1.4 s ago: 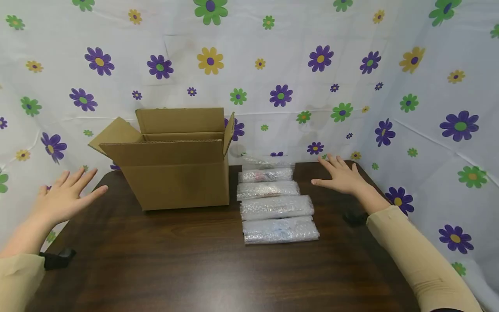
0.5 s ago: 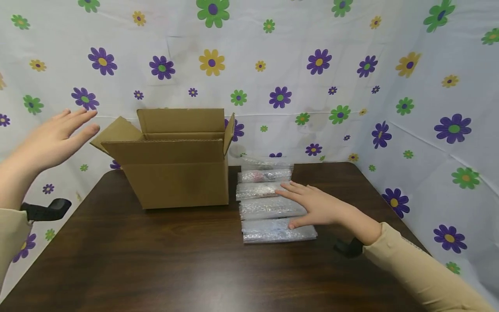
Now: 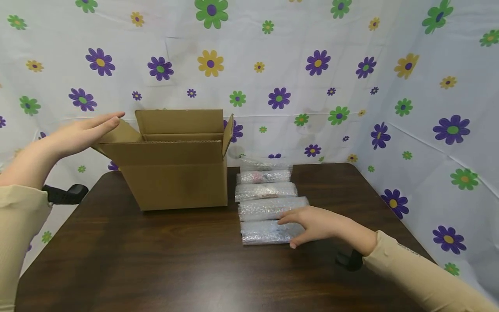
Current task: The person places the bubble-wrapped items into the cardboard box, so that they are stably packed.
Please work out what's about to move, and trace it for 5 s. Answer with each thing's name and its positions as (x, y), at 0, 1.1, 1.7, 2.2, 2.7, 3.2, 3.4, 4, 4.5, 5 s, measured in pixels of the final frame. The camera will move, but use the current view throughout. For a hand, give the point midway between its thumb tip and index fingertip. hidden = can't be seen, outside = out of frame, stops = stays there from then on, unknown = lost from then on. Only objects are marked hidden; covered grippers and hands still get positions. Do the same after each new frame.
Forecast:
bubble-wrapped bluish item: (278, 231) (278, 231) (278, 231) (278, 231) (278, 233) (280, 232) (282, 231) (285, 221) (282, 209) (273, 193)
left hand: (115, 114) (126, 145) (130, 161) (129, 164) stops
right hand: (284, 236) (285, 235) (284, 236) (282, 238) (278, 238) (281, 236) (283, 234) (287, 225) (287, 212) (281, 195)

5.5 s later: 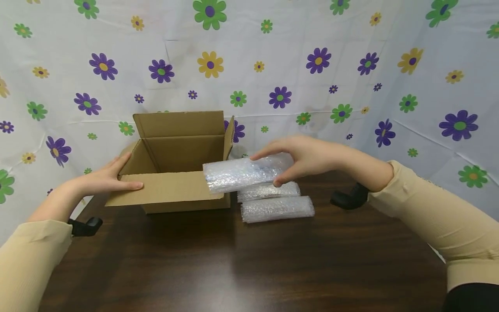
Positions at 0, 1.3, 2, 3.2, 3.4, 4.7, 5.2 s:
bubble-wrapped bluish item: (249, 172) (176, 141) (171, 145) (176, 161) (176, 161) hidden hidden
right hand: (262, 173) (177, 141) (168, 144) (171, 160) (172, 160) (169, 163) (166, 158)

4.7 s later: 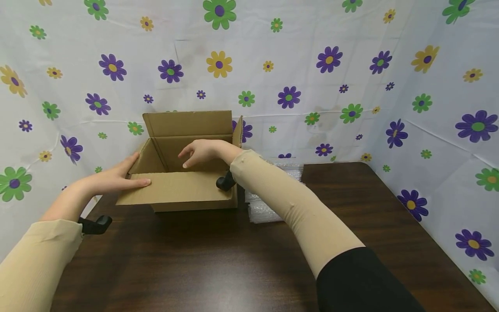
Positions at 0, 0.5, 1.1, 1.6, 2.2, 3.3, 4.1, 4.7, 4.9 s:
large bubble-wrapped item: (274, 211) (274, 211) (274, 211) (274, 211) (274, 211) (288, 214) stops
right hand: (178, 162) (176, 158) (220, 181) (272, 200) (283, 206) (281, 215) (281, 213) stops

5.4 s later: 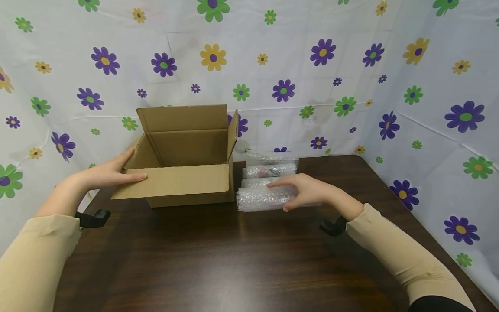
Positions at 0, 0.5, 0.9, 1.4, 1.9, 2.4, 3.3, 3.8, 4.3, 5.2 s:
large bubble-wrapped item: (279, 197) (280, 194) (282, 188) (281, 178) (270, 157) (224, 136) (181, 122) (175, 123) (173, 127) (175, 134)
right hand: (276, 199) (277, 195) (279, 189) (279, 177) (266, 156) (225, 135) (174, 119) (169, 121) (166, 126) (169, 133)

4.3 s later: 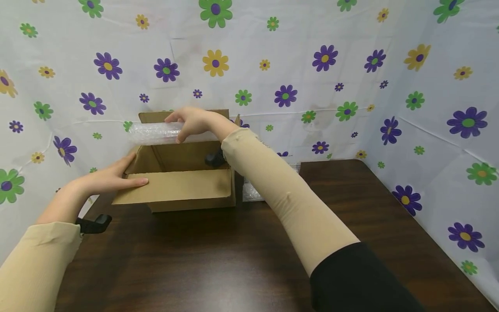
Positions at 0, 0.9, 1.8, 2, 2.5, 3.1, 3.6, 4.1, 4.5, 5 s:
large bubble-wrapped item: (176, 133) (178, 139) (186, 143) (187, 144) (197, 170) stops
right hand: (168, 131) (171, 138) (182, 140) (182, 142) (184, 142) (175, 138) (184, 136) (233, 144) (263, 159) (275, 175)

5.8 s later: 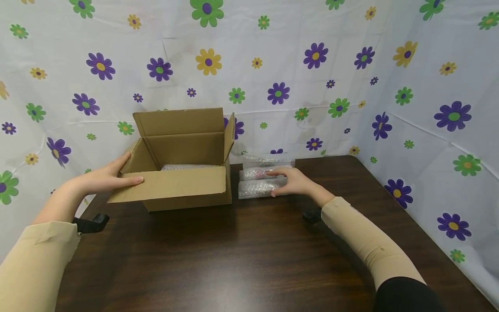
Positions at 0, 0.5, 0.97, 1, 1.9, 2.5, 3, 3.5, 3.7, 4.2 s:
small bubble-wrapped item: (268, 188) (268, 188) (268, 188) (268, 188) (269, 187) (270, 187) (270, 185) (270, 182) (272, 180) (271, 176)

